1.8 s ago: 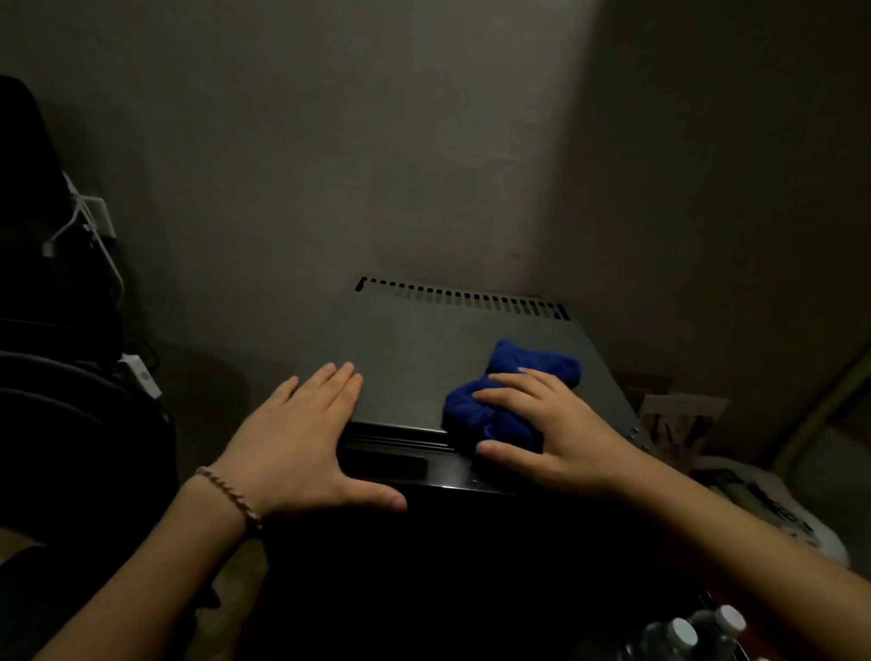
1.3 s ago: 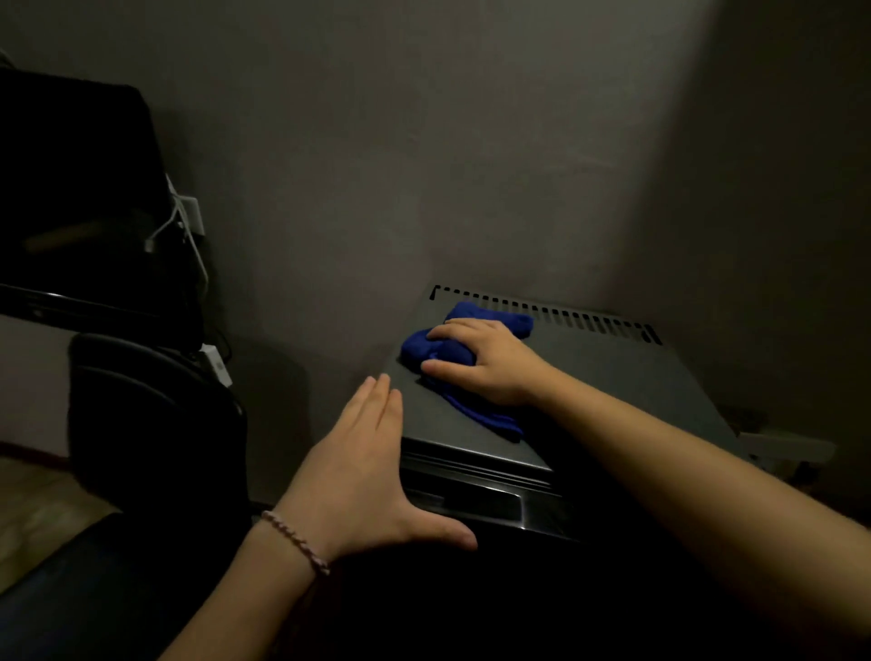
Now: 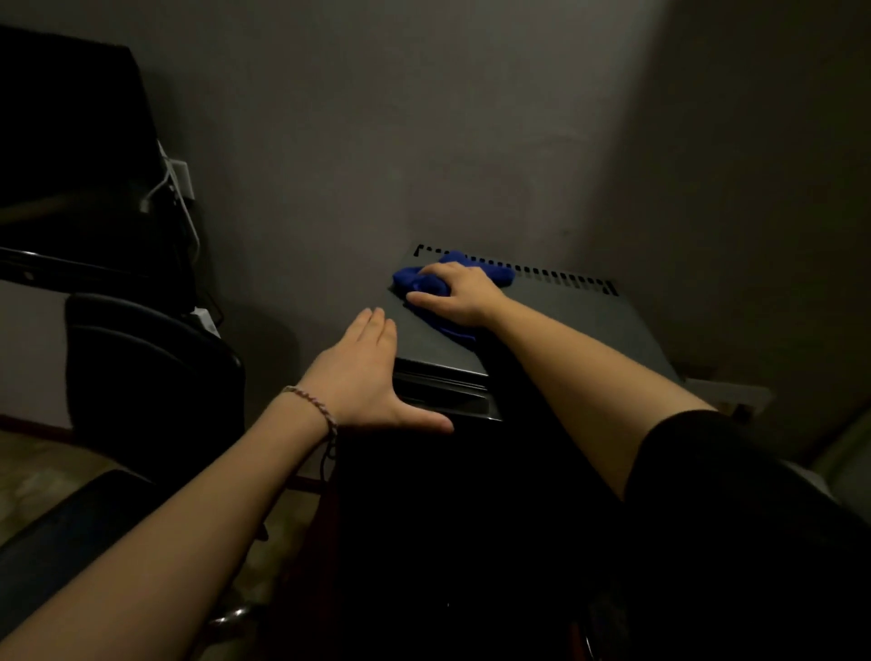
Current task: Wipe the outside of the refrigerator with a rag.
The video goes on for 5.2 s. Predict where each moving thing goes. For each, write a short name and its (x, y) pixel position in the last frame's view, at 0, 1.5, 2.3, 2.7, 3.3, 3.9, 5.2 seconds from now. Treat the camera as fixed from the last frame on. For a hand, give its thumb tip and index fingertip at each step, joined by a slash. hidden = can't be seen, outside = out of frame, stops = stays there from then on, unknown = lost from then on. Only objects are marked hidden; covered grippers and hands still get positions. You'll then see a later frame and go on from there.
blue rag: (450, 286) (485, 326) (531, 334) (548, 353) (630, 332) (668, 352) (606, 378)
left hand: (450, 424)/(395, 316) (450, 425)/(388, 296) (445, 425)/(391, 317) (474, 429)/(428, 322) (603, 357)/(531, 314) (643, 337)/(590, 307) (626, 309)/(609, 289)
right hand: (405, 292)/(419, 277) (445, 364)/(450, 322) (490, 340)/(496, 318) (520, 378)/(517, 340) (609, 326)/(600, 311) (668, 331)/(661, 321) (615, 349)/(606, 351)

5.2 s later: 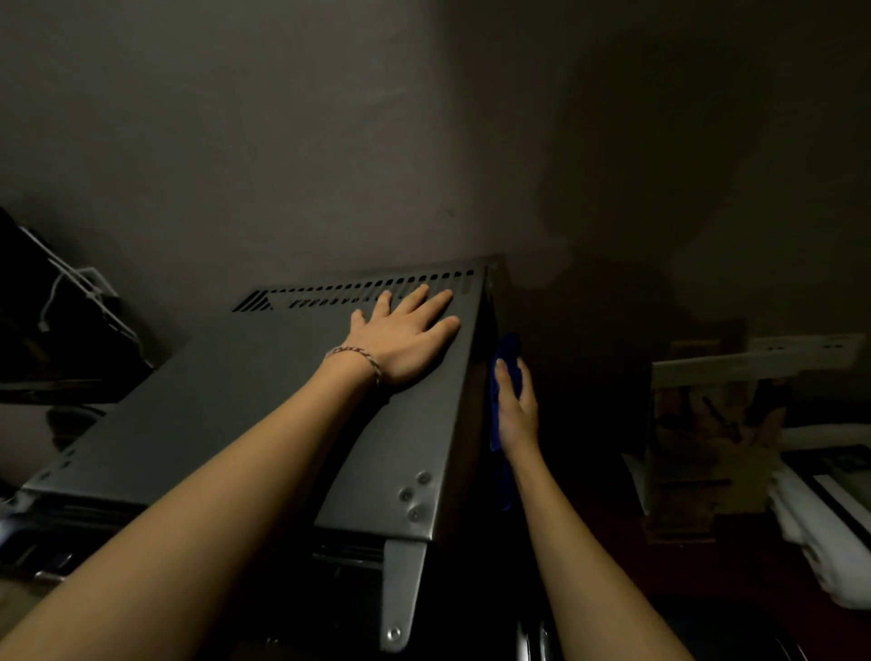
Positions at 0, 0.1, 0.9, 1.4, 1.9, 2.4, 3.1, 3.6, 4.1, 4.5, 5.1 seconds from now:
blue rag: (505, 398) (506, 419) (489, 361) (501, 479) (487, 466) (501, 409) (480, 501) (503, 397) (515, 572) (498, 524) (511, 433)
right hand: (497, 359)/(513, 355) (497, 385)/(513, 379) (477, 324)/(499, 310) (491, 448)/(510, 428) (481, 439)/(496, 404) (499, 371)/(513, 372) (450, 505)/(485, 430) (501, 358)/(512, 358) (506, 543)/(517, 532) (489, 523)/(501, 469) (508, 393)/(518, 394)

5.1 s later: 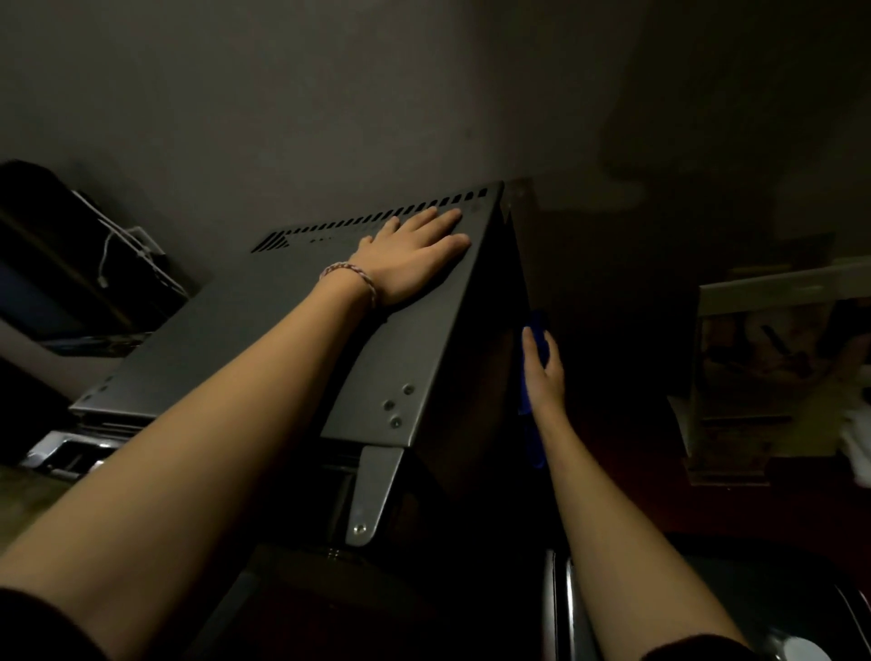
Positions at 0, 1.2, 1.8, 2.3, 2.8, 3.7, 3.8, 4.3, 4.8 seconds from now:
blue rag: (535, 368) (510, 307) (497, 397) (480, 521) (341, 370) (151, 434) (151, 440) (161, 490) (155, 516)
left hand: (465, 236)/(458, 210) (463, 237)/(456, 211) (462, 238)/(456, 211) (461, 236)/(453, 213) (290, 301)/(309, 270) (130, 394)/(172, 343) (126, 393)/(169, 342) (86, 427)/(131, 372) (70, 481)/(107, 413)
right hand: (529, 325)/(544, 328) (495, 274)/(518, 263) unknown

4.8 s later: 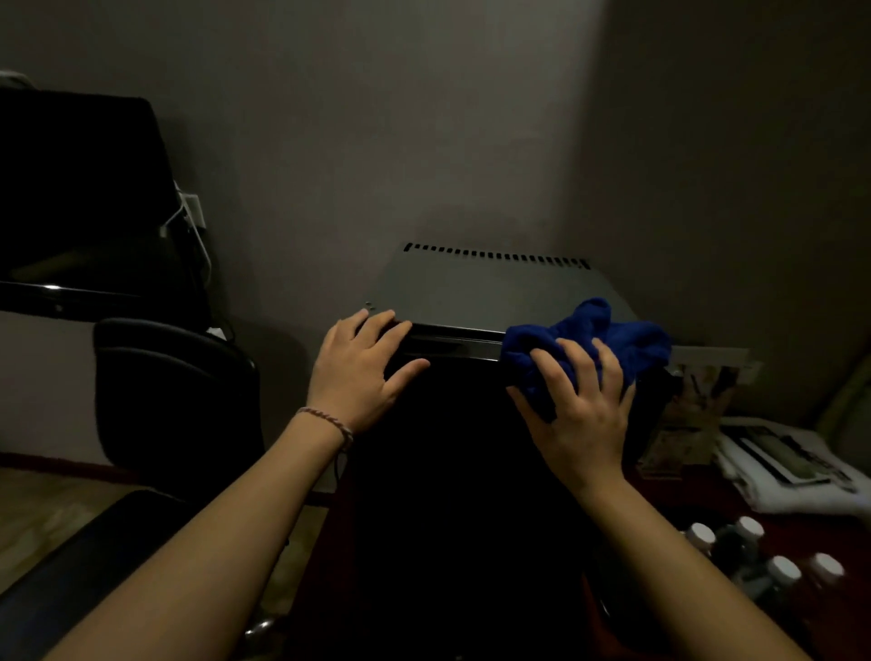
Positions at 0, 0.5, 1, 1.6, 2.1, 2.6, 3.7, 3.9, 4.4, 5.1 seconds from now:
blue rag: (582, 354) (577, 384) (518, 502) (429, 461) (385, 399) (524, 422) (472, 534) (446, 507) (486, 435) (548, 545)
left hand: (418, 355)/(402, 323) (429, 462)/(367, 385) (420, 528)/(348, 468) (416, 535)/(340, 480) (415, 537)/(341, 479) (417, 537)/(345, 478) (395, 537)/(348, 486) (397, 540)/(349, 490) (397, 544)/(355, 495) (395, 547)/(355, 497)
right hand: (519, 383)/(541, 349) (501, 420)/(526, 390) (471, 526)/(486, 490) (391, 494)/(388, 462) (351, 443)/(346, 401) (466, 442)/(482, 396) (439, 566)/(438, 536) (422, 542)/(418, 512) (441, 457)/(458, 415) (498, 555)/(509, 528)

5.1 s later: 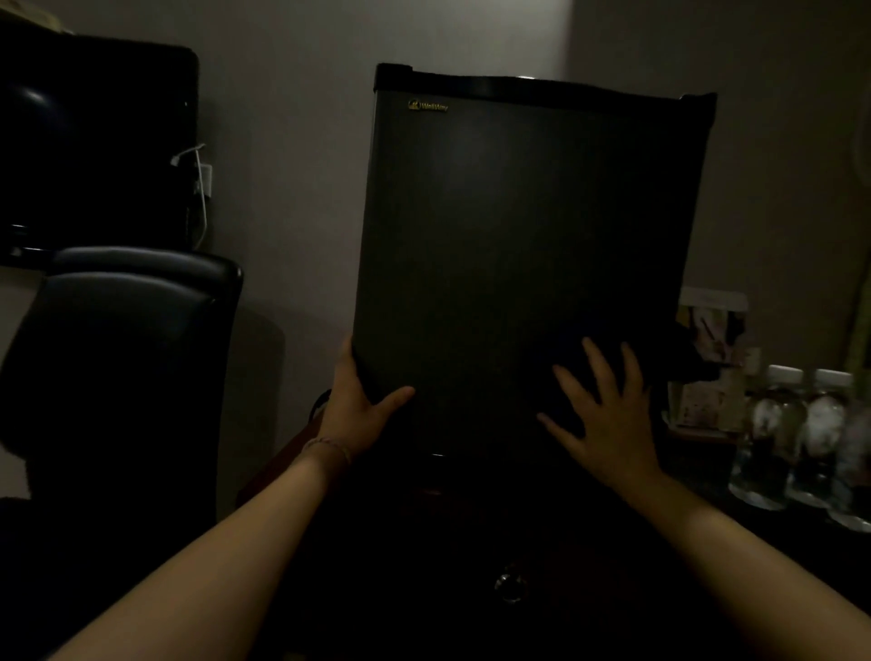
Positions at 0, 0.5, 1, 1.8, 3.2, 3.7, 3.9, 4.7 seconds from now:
blue rag: (610, 368) (480, 381) (403, 332) (661, 276) (630, 182) (509, 41) (439, 49) (499, 75)
left hand: (409, 388)/(360, 327) (368, 364)/(353, 340) (354, 352)/(358, 341) (407, 371)/(349, 334) (406, 358)/(354, 329) (403, 44)/(358, 79) outside/(349, 16) (505, 49)/(469, 76)
right hand: (544, 414)/(557, 362) (443, 457)/(434, 408) (388, 407)/(365, 355) (575, 312)/(603, 267) (549, 224)/(582, 177) (449, 114)/(454, 83) (398, 71)/(399, 61) (506, 66)/(502, 78)

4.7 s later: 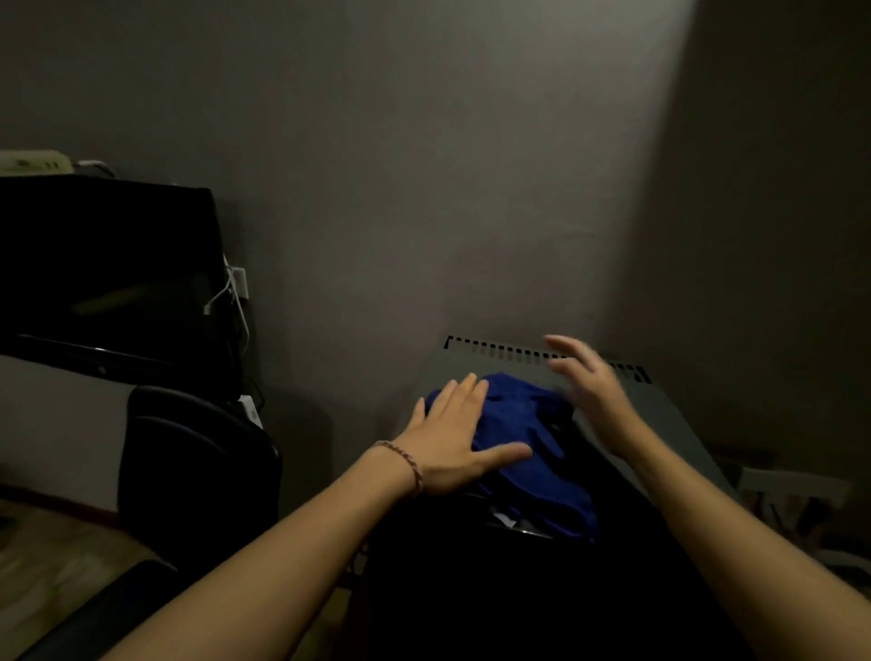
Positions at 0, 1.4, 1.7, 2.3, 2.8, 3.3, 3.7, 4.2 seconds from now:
blue rag: (517, 443) (396, 442) (397, 428) (397, 407) (387, 420) (425, 368) (392, 432) (409, 378)
left hand: (522, 446)/(490, 379) (393, 454)/(393, 413) (374, 419)/(391, 410) (399, 397)/(411, 385) (392, 414)/(398, 388) (421, 355)/(433, 361) (386, 422)/(405, 418) (407, 368)/(427, 383)
right hand: (538, 365)/(537, 348) (464, 388)/(465, 367) (461, 387)/(463, 367) (457, 385)/(460, 366) (458, 385)/(458, 366) (459, 386)/(457, 364) (440, 375)/(451, 361) (434, 377)/(439, 356)

